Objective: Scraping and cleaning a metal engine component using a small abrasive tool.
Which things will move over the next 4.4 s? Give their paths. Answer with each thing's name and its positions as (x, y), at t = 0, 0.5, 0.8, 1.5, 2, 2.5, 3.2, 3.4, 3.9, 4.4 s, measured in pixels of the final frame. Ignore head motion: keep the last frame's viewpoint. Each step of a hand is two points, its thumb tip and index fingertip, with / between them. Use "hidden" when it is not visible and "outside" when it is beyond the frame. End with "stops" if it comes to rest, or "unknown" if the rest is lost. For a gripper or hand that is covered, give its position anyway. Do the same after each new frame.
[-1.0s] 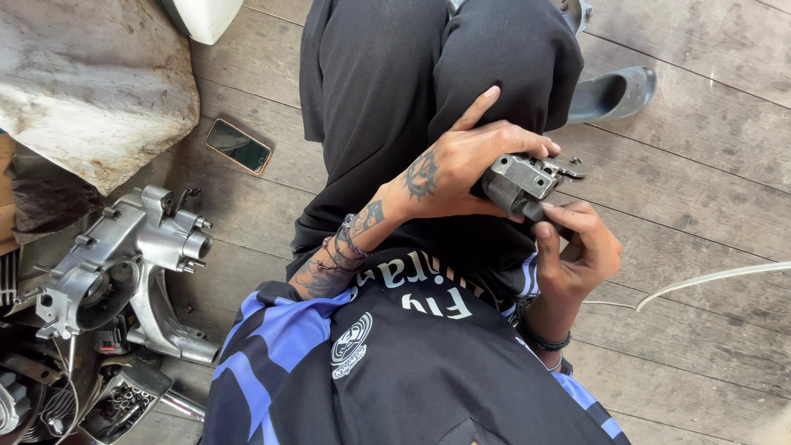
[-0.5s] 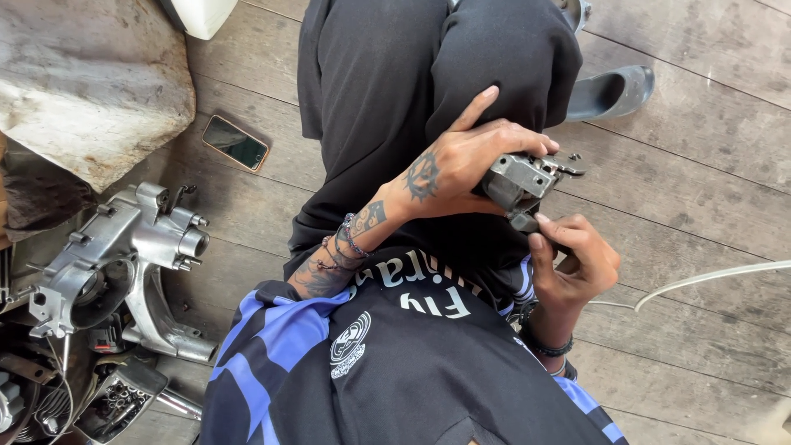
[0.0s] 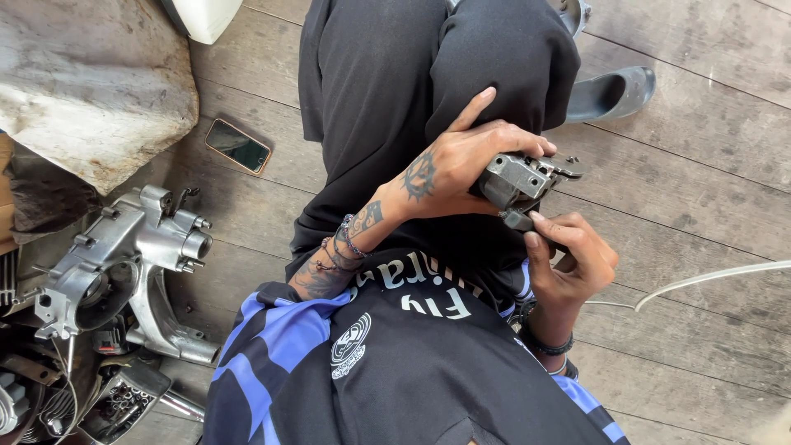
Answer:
gray metal engine housing: (519, 180) (518, 184) (518, 183) (472, 160) (472, 223) (472, 221) (475, 198) (480, 199) (468, 180) (460, 162)
dark abrasive stick: (534, 231) (556, 223) (567, 210) (590, 222) (515, 230) (533, 219) (517, 227) (530, 212) (505, 224) (474, 224)
left hand: (529, 197)/(538, 152) (528, 217)/(540, 152) (530, 214)/(539, 153) (488, 225)/(497, 116) (491, 234)/(504, 186) (492, 234)/(501, 184) (492, 234)/(493, 154) (502, 232)/(506, 155) (424, 183)/(488, 137) (444, 144)/(465, 132)
right hand: (531, 226)/(536, 224) (551, 222)/(555, 222) (566, 212)/(566, 204) (592, 229)/(590, 229) (525, 230)/(529, 224) (545, 216)/(545, 212) (519, 228)/(522, 221) (520, 219)/(537, 201) (497, 223)/(504, 210) (471, 226)/(481, 220)

